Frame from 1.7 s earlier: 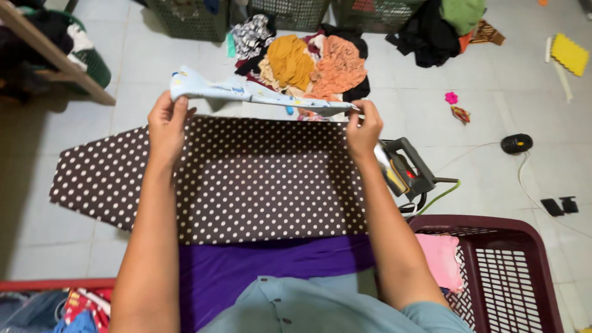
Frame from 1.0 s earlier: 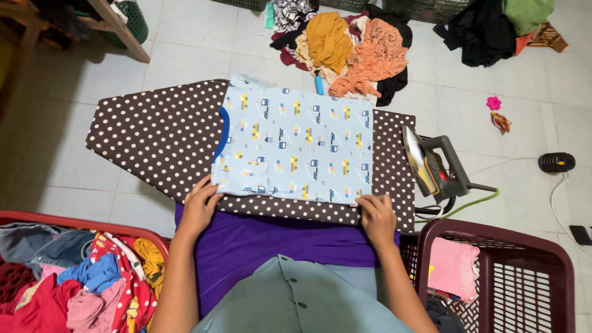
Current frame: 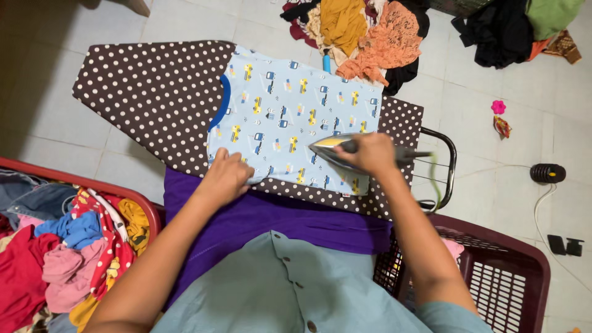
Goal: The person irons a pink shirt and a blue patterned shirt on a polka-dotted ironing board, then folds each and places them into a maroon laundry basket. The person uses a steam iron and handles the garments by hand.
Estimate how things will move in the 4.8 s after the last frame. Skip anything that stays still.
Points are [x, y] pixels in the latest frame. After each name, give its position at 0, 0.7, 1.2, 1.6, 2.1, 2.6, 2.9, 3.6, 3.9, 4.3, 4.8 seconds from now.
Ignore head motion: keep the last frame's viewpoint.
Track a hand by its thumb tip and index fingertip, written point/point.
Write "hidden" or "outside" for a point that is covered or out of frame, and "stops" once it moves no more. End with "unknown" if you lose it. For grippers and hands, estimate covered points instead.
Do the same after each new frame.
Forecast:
light blue patterned shirt: [292, 124] [292, 124] [292, 125] [288, 120] [288, 120] [288, 120] [288, 120] [288, 120] [288, 120] [293, 119] [295, 145]
gray steam iron: [356, 153] [362, 166] [326, 163] [310, 152] [248, 148] [258, 146] [270, 153] [332, 162] [397, 159] [409, 158] [401, 158]
left hand: [247, 189]/[246, 178] [226, 151]/[212, 154] [221, 151]/[214, 154] [221, 155]/[211, 155] [217, 169]/[204, 167] [215, 169]/[204, 167] [216, 171]/[204, 167] [215, 174]/[204, 170] [212, 168]/[203, 165] [230, 158]/[226, 167] [218, 193]/[196, 196]
right hand: [336, 149]/[352, 142] [337, 164]/[350, 156] [300, 157]/[319, 152] [282, 147]/[303, 144] [220, 146]/[244, 141] [230, 150]/[251, 139] [243, 160]/[266, 152] [308, 149]/[328, 150] [392, 133]/[414, 141] [361, 190]/[359, 178] [402, 151]/[422, 156]

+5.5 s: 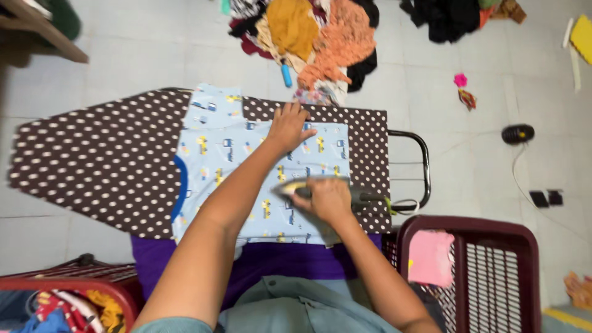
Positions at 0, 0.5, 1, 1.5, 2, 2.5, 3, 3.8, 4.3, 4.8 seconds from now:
gray steam iron: [319, 196] [360, 144] [346, 136] [306, 143] [283, 146] [253, 147] [227, 168] [277, 167] [354, 166] [413, 152]
left hand: [313, 131]/[305, 117] [298, 126]/[285, 123] [264, 127]/[251, 124] [246, 117]/[238, 109] [196, 128]/[185, 125] [161, 127]/[153, 123] [135, 164]/[138, 161] [167, 178]/[169, 170] [237, 183]/[229, 160] [245, 210]/[243, 184]
right hand: [290, 196]/[308, 188] [335, 136]/[354, 134] [321, 126]/[344, 124] [276, 139]/[296, 133] [252, 144]/[273, 134] [224, 149]/[244, 137] [199, 164]/[221, 158] [247, 159]/[266, 148] [338, 148]/[360, 149] [415, 132]/[430, 135]

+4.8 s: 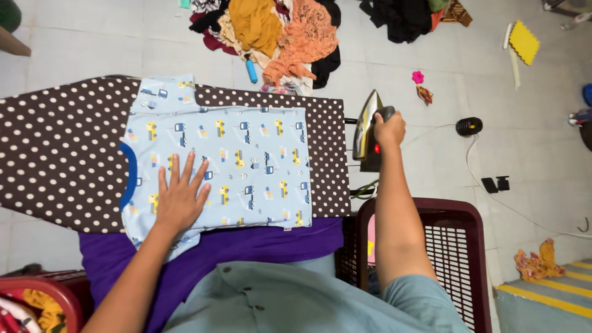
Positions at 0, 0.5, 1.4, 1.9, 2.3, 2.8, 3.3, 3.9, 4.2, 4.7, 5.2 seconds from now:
light blue patterned shirt: [218, 166] [218, 166] [223, 150] [227, 149] [230, 149] [217, 150] [220, 150] [222, 161] [210, 159] [223, 159] [231, 154]
gray steam iron: [374, 133] [366, 139] [361, 147] stops
left hand: [208, 187]/[205, 161] [184, 261]/[182, 219] [134, 140]/[135, 138] [136, 186]/[145, 196] [144, 204]/[147, 205] [138, 211]/[114, 210] [180, 211]/[167, 185] [138, 208]/[129, 208] [142, 207]/[131, 209] [165, 196]/[145, 178] [164, 188]/[153, 190]
right hand: [375, 115]/[390, 118] [348, 149]/[360, 131] [307, 160]/[308, 156] [308, 175]/[311, 180] [312, 178]/[315, 182] [303, 180]/[316, 170] [275, 188]/[296, 166] [159, 159]/[153, 139] [208, 180]/[190, 178] [178, 153]/[177, 142] [171, 148]/[178, 140]

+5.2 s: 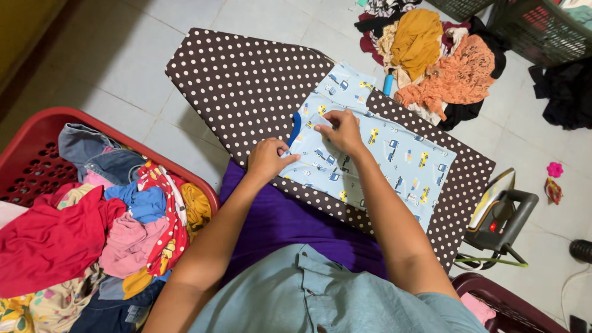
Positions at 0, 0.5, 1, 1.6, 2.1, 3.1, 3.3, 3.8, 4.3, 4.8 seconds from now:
light blue patterned shirt: [370, 157] [368, 160] [367, 157] [359, 150] stops
gray steam iron: [501, 215] [501, 215] [501, 215] [501, 215] [502, 191] [370, 202] [359, 202] [322, 194] [368, 201] [331, 184]
left hand: [299, 157]/[286, 154] [294, 156]/[288, 150] [288, 166]/[295, 166] [296, 163]/[288, 159] [274, 157]/[252, 142] [273, 163]/[265, 157] stops
right hand: [317, 127]/[325, 123] [328, 132]/[329, 126] [341, 182]/[335, 176] [399, 163]/[410, 154] [516, 173]/[527, 188] [344, 189]/[363, 192] [330, 188]/[350, 190] [295, 183]/[315, 185] [347, 182]/[367, 182] [305, 169]/[324, 171]

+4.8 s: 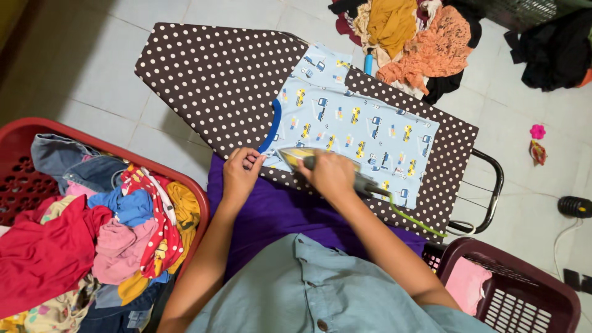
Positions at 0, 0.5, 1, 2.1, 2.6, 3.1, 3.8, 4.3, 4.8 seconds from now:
light blue patterned shirt: [352, 135] [352, 135] [352, 135] [353, 140] [346, 144] [340, 155] stops
gray steam iron: [326, 172] [367, 170] [449, 188] [483, 178] [483, 178] [483, 178] [475, 177] [438, 135] [324, 123]
left hand: [263, 156]/[256, 154] [262, 156]/[254, 153] [269, 159]/[260, 157] [323, 58]/[315, 53] [276, 120]/[292, 113] [264, 111]/[274, 91] [278, 97]/[281, 91] [272, 114]/[265, 122] [267, 110]/[266, 113]
right hand: [298, 160]/[318, 159] [349, 148]/[367, 154] [448, 162]/[465, 174] [414, 127]/[419, 119] [421, 170]/[424, 166] [406, 175]/[411, 166] [482, 169]/[500, 176] [428, 116]/[439, 123] [298, 113]/[318, 113]

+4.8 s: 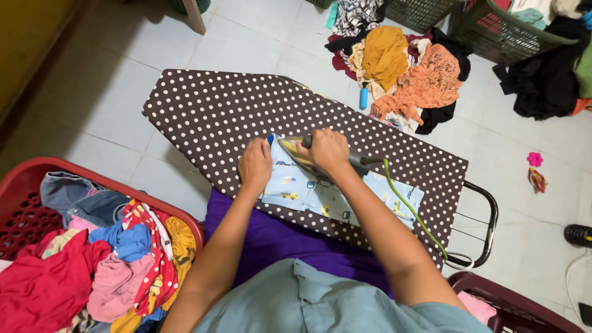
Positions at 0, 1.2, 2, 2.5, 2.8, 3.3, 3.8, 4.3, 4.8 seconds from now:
gray steam iron: [322, 157] [350, 176] [433, 204] [482, 204] [474, 204] [486, 215] stops
left hand: [267, 145]/[267, 148] [299, 159]/[304, 151] [304, 172]/[302, 149] [292, 172]/[290, 152] [286, 166]/[282, 152] [282, 136]/[276, 133] stops
right hand: [297, 148]/[316, 147] [326, 164]/[344, 165] [416, 185]/[433, 189] [486, 183]/[505, 194] [479, 182]/[495, 194] [316, 219]/[321, 213] [286, 207]/[288, 207] [331, 174]/[330, 170] [339, 166]/[347, 164]

